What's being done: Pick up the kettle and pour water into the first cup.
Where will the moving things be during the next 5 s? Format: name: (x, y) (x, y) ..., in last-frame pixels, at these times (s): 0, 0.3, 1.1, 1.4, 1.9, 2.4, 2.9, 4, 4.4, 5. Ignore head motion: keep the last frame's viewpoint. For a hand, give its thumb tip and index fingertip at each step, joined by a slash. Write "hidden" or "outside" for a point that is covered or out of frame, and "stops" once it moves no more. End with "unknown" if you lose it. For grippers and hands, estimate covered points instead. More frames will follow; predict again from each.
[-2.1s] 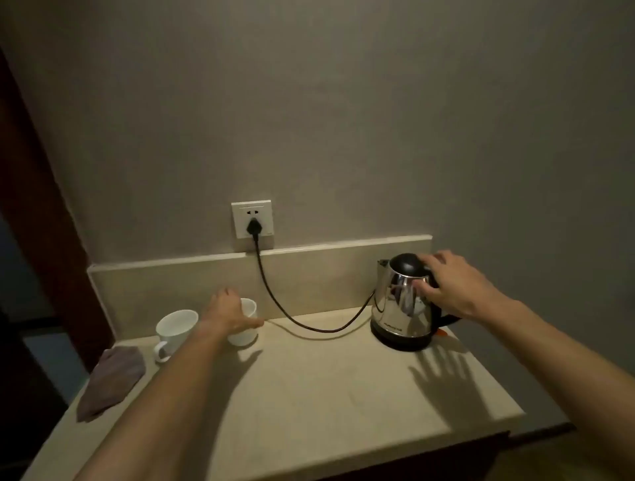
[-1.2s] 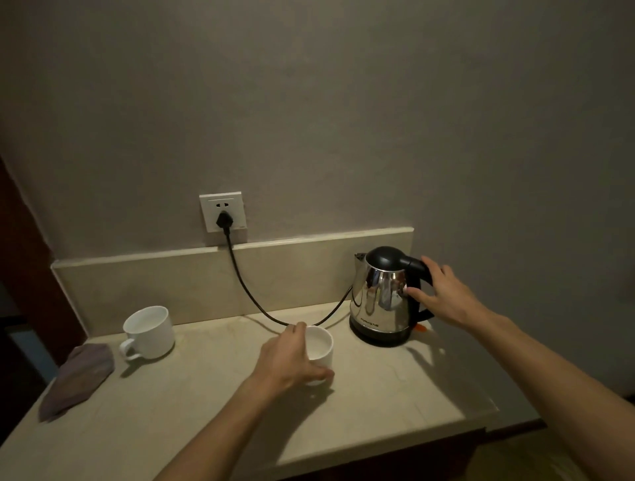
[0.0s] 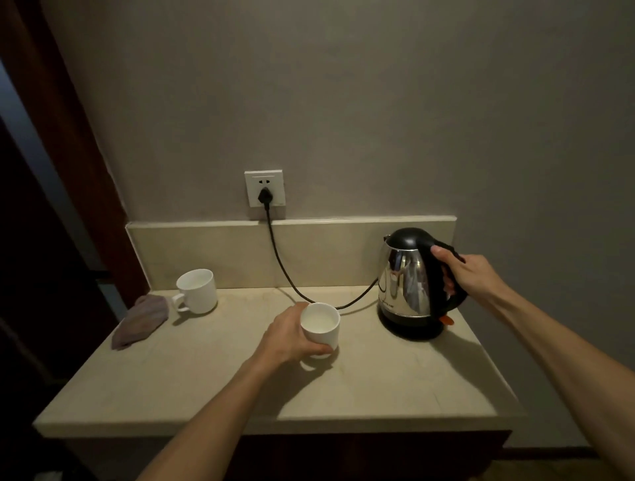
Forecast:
steel electric kettle: (413, 280) (405, 262) (375, 311) (365, 318) (368, 312) (369, 307) (367, 301) (364, 297) (362, 296) (359, 294)
white ceramic mug: (320, 327) (292, 325) (295, 326) (290, 326) stops
left hand: (333, 349)/(315, 311) (305, 347)/(286, 309) (307, 348)/(290, 309) (301, 348)/(285, 308) stops
right hand: (433, 248)/(443, 277) (427, 228)/(438, 261) (366, 262)/(386, 283) (339, 265)/(365, 281) (333, 257)/(357, 272) (327, 255)/(350, 264) (317, 254)/(343, 261) (307, 257)/(334, 261) (306, 257)/(332, 262) (312, 261)/(340, 262)

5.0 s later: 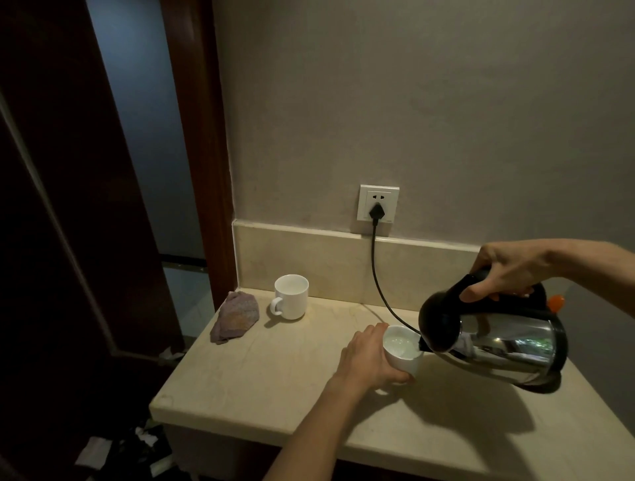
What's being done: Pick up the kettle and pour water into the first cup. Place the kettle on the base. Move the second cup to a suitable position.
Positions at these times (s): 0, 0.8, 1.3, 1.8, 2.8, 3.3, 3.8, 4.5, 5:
steel electric kettle: (492, 334) (497, 339) (545, 302) (554, 322) (539, 330) stops
white ceramic mug: (402, 350) (402, 350) (401, 351) (402, 352) (376, 320) (365, 304) stops
white ceramic mug: (291, 297) (291, 297) (291, 297) (291, 297) (291, 297) (291, 297) (291, 297) (292, 295) (314, 324)
left hand: (415, 378)/(390, 329) (416, 377)/(391, 329) (417, 377)/(394, 331) (418, 377)/(394, 330) (391, 344)/(371, 306) (375, 323)/(353, 290) (313, 302)/(288, 260) (309, 303)/(281, 288) (332, 338)/(307, 313)
right hand: (465, 294)/(477, 297) (525, 287)/(538, 317) (600, 273)/(605, 304) (611, 298)/(611, 328) (595, 319)/(592, 350) (608, 322)/(597, 356) (604, 320)/(597, 358) (592, 321)/(591, 352) (591, 320)/(588, 349)

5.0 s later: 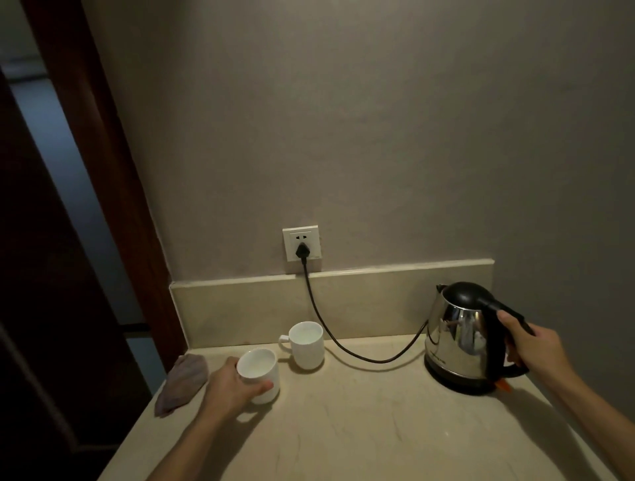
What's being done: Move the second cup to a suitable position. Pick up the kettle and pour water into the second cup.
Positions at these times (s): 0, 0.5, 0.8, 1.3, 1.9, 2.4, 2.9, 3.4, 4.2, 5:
steel electric kettle: (465, 336) (467, 337) (465, 332) (437, 308) (413, 374) (407, 378) (401, 364) (396, 359) (392, 356) (389, 352)
white ceramic mug: (259, 374) (330, 399) stops
left hand: (274, 386)/(249, 365) (340, 421)/(321, 379) (347, 420)/(327, 374) stops
right hand: (501, 317)/(506, 345) (500, 316)/(506, 345) (494, 307)/(501, 336) (456, 274)/(462, 295) (397, 318)/(415, 332) (376, 322)/(392, 330) (362, 322)/(375, 317) (353, 322)/(367, 315) (345, 321)/(360, 315) (341, 323)/(356, 316)

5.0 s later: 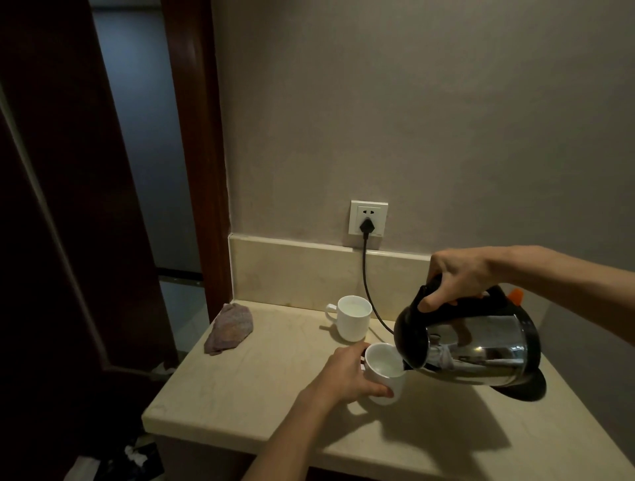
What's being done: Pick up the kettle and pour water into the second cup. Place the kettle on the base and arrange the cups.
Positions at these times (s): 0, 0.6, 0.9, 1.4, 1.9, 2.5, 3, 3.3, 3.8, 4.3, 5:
steel electric kettle: (467, 339) (465, 336) (465, 336) (465, 337) (464, 335) (466, 341) (479, 356) (512, 329) (552, 332) (523, 335) (524, 333)
right hand: (420, 301)/(431, 299) (417, 303)/(428, 299) (418, 304)/(428, 298) (421, 306)/(430, 296) (416, 306)/(427, 302) (423, 304)/(434, 303) (496, 303)/(502, 324) (560, 297)/(566, 330) (599, 314)/(595, 342) (563, 322)/(555, 342) (570, 325)/(556, 339)

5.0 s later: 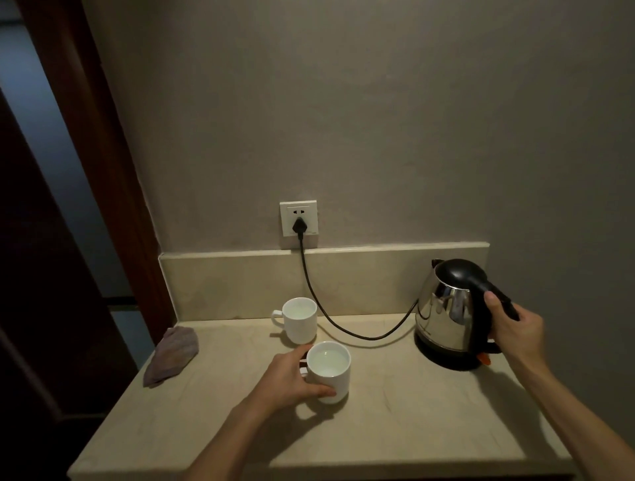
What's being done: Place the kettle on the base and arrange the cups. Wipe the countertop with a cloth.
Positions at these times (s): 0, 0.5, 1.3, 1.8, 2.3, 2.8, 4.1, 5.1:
white ceramic mug: (328, 371) (331, 375) (331, 375) (285, 367) (256, 335) (258, 332) (248, 333) (248, 333)
purple-grey cloth: (172, 354) (172, 354) (172, 354) (172, 354) (172, 354) (172, 354) (172, 354) (253, 411)
left hand: (335, 392)/(324, 344) (338, 396)/(327, 348) (341, 396)/(327, 351) (298, 385)/(283, 346) (266, 350)/(251, 321) (270, 344)/(253, 318) (170, 357)/(164, 347) (213, 370)/(208, 358)
right hand: (490, 297)/(482, 313) (480, 304)/(476, 321) (504, 300)/(495, 316) (500, 299)/(494, 316) (505, 304)/(500, 321) (501, 296)/(494, 310) (229, 341)/(231, 324) (261, 412)/(266, 375)

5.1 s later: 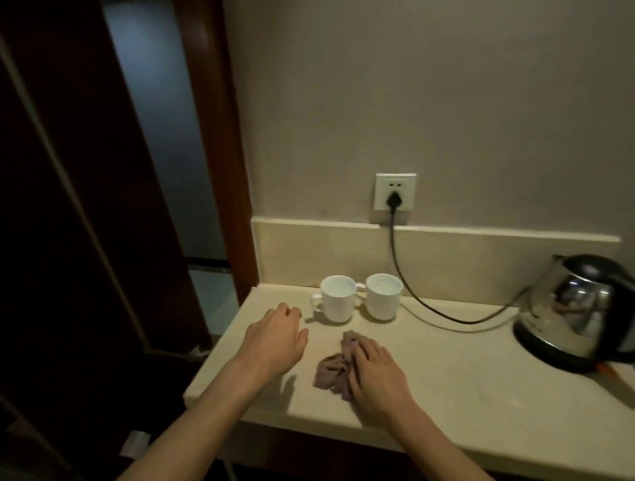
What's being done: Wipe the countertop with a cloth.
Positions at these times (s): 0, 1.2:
purple-grey cloth: (337, 369) (477, 333)
left hand: (307, 324)/(300, 313) (375, 325)/(372, 313)
right hand: (347, 371)/(349, 338) (479, 348)/(476, 325)

